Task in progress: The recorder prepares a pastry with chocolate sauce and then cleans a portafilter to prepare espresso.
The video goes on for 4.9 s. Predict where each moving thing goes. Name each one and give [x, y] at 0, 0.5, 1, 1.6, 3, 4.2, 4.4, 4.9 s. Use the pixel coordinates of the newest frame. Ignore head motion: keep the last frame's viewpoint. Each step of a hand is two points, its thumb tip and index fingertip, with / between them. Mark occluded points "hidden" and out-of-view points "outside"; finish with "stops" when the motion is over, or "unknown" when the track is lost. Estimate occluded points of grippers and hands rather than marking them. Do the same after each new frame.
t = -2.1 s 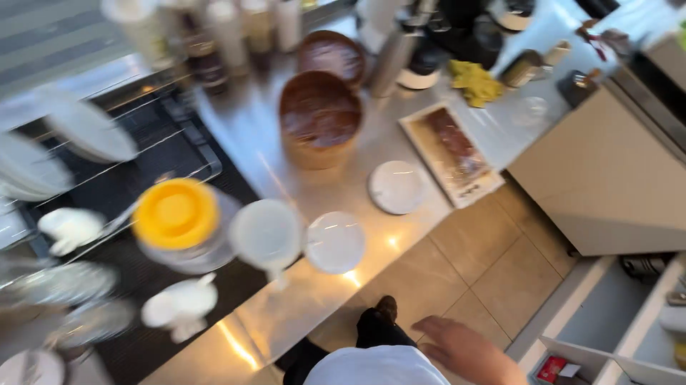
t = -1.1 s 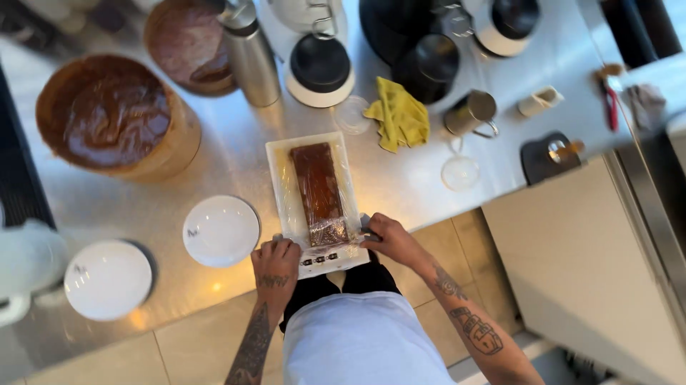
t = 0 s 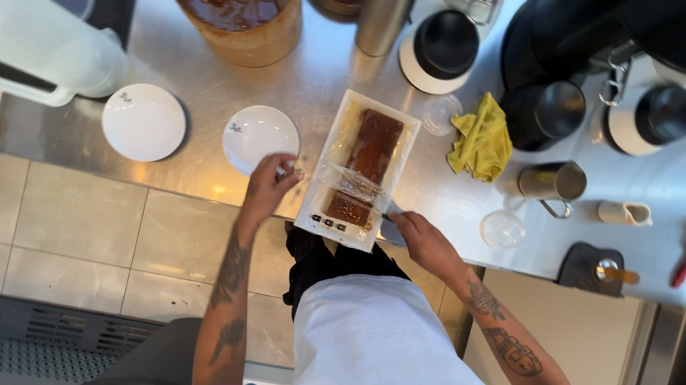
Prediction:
black-handled knife: [384, 216] [368, 214] [370, 215] [365, 219] [379, 218] [371, 221] [372, 217] [368, 212]
left hand: [302, 180]/[297, 161] [303, 233]/[287, 221] [310, 235]/[290, 219] [319, 239]/[294, 218] [316, 236]/[291, 217] [320, 235]/[294, 217] [324, 237]/[293, 217] [331, 237]/[295, 220]
right hand: [410, 234]/[390, 212] [407, 236]/[383, 217] [408, 237]/[383, 216] [392, 242]/[373, 222] [415, 240]/[394, 225] [406, 247]/[389, 231] [406, 242]/[388, 225] [401, 235]/[384, 221]

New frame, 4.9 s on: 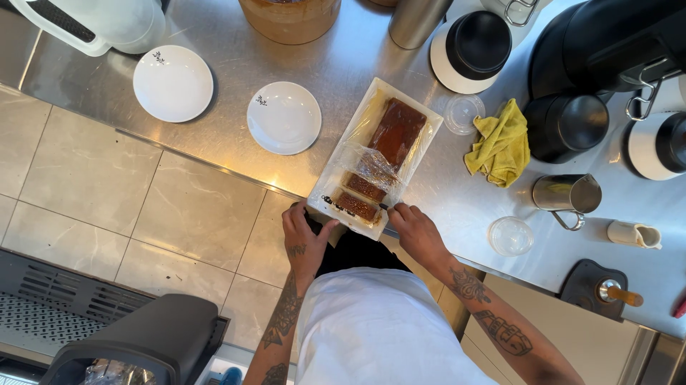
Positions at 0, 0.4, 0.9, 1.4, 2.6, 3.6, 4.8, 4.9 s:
black-handled knife: [377, 204] [379, 213] [369, 219] [370, 216] [335, 219] [389, 206] stops
slice of flan pastry: [358, 206] [354, 205] [349, 203] [349, 200] [278, 119] stops
left hand: [338, 222]/[306, 201] [354, 215]/[318, 209] [359, 218]/[321, 189] [366, 221]/[326, 184] [281, 167]/[265, 149] [322, 188]/[327, 177] unknown
right hand: [407, 229]/[392, 214] [399, 230]/[391, 221] [389, 233]/[387, 229] [391, 229]/[389, 226] [340, 237]/[345, 232] [417, 187]/[430, 188] outside outside

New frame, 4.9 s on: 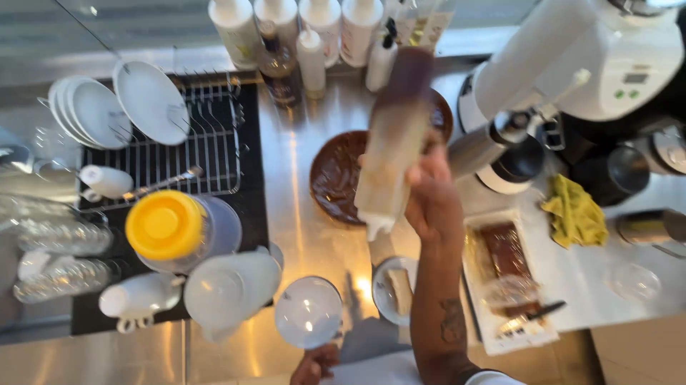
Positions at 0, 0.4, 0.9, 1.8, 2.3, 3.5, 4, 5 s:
caramel sauce squeeze bottle: [392, 144] [481, 290] outside [447, 275] [443, 290] [465, 312] [496, 314] [418, 331]
left hand: [319, 372]/[331, 356] [370, 379]/[373, 360] [366, 330]/[360, 304] [382, 348]/[366, 323] [383, 347]/[366, 323] [383, 346]/[367, 322] [391, 355]/[386, 342] [433, 337]/[387, 311]
right hand: [419, 167]/[406, 126] [454, 305]/[477, 266] outside [427, 288]/[450, 266] [424, 301]/[443, 278] [444, 320]/[453, 304] [475, 313]/[497, 298] [462, 330]/[422, 337]

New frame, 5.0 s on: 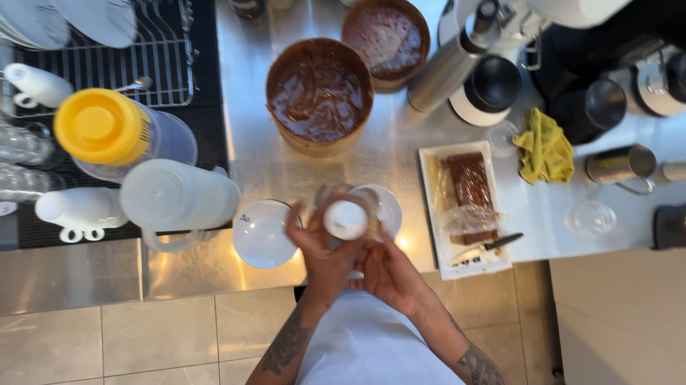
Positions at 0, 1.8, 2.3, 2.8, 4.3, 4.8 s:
slice of flan pastry: [357, 203] [357, 203] [357, 203] [357, 203] [357, 203] [382, 201]
caramel sauce squeeze bottle: [347, 222] [301, 134] stops
metal spoon: hidden hidden hidden hidden [346, 82] [360, 84]
left hand: [365, 232]/[318, 202] [52, 161]/[50, 169] [75, 251]/[71, 246] [331, 206]/[336, 183] [318, 228]/[324, 224] [363, 216]/[360, 208]

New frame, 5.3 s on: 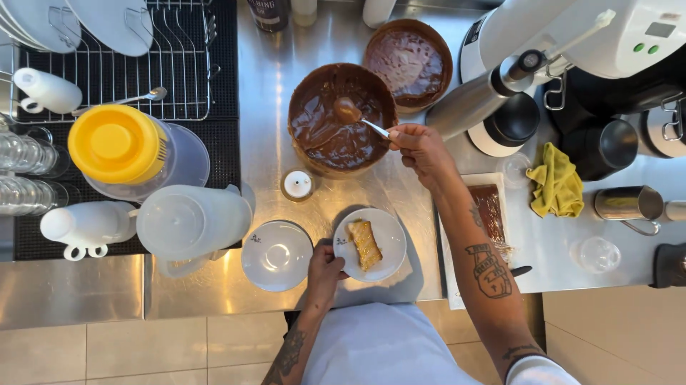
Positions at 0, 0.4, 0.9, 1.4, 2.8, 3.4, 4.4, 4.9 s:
slice of flan pastry: [364, 244] [364, 229] [372, 247] [369, 263] [367, 254] [352, 263] [347, 266] [281, 324]
small white plate with logo: [370, 245] [370, 228] [381, 244] [378, 260] [375, 249] [358, 260] [355, 263] [291, 317]
metal spoon: [367, 122] [394, 164] [410, 246] [402, 265] [418, 246] [388, 155] [430, 160] [352, 229]
left hand: [344, 259]/[343, 251] [344, 250]/[344, 243] [346, 269]/[343, 262] [343, 283]/[341, 275] [348, 274]/[345, 266] [336, 283]/[334, 276] [330, 286]/[328, 280] [269, 349]/[264, 343]
right hand: [394, 134]/[391, 135] [428, 179]/[423, 180] [438, 276]/[438, 271] [429, 296]/[424, 284] [445, 274]/[440, 269] [418, 172]/[411, 163] [458, 176]/[457, 176] [374, 235]/[372, 237]

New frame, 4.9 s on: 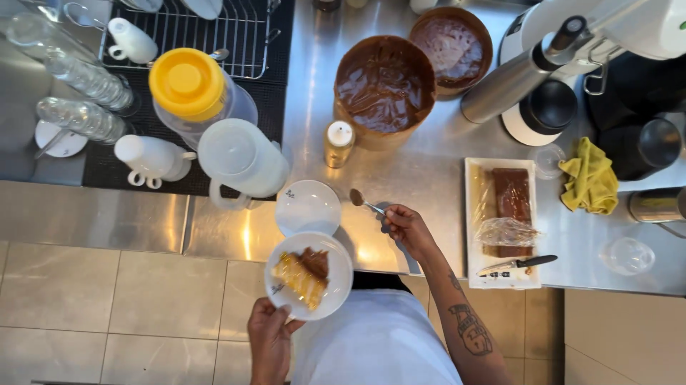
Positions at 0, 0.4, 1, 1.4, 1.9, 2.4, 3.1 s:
slice of flan pastry: [299, 281] [251, 292] [166, 310] [100, 324] outside outside outside
small white plate with logo: [309, 276] [261, 286] [177, 305] [111, 319] outside outside outside
metal spoon: [370, 205] [258, 254] hidden hidden hidden hidden hidden
right hand: [390, 212]/[388, 215] [284, 254]/[285, 256] [87, 205]/[93, 207] [170, 296]/[166, 287] outside outside outside

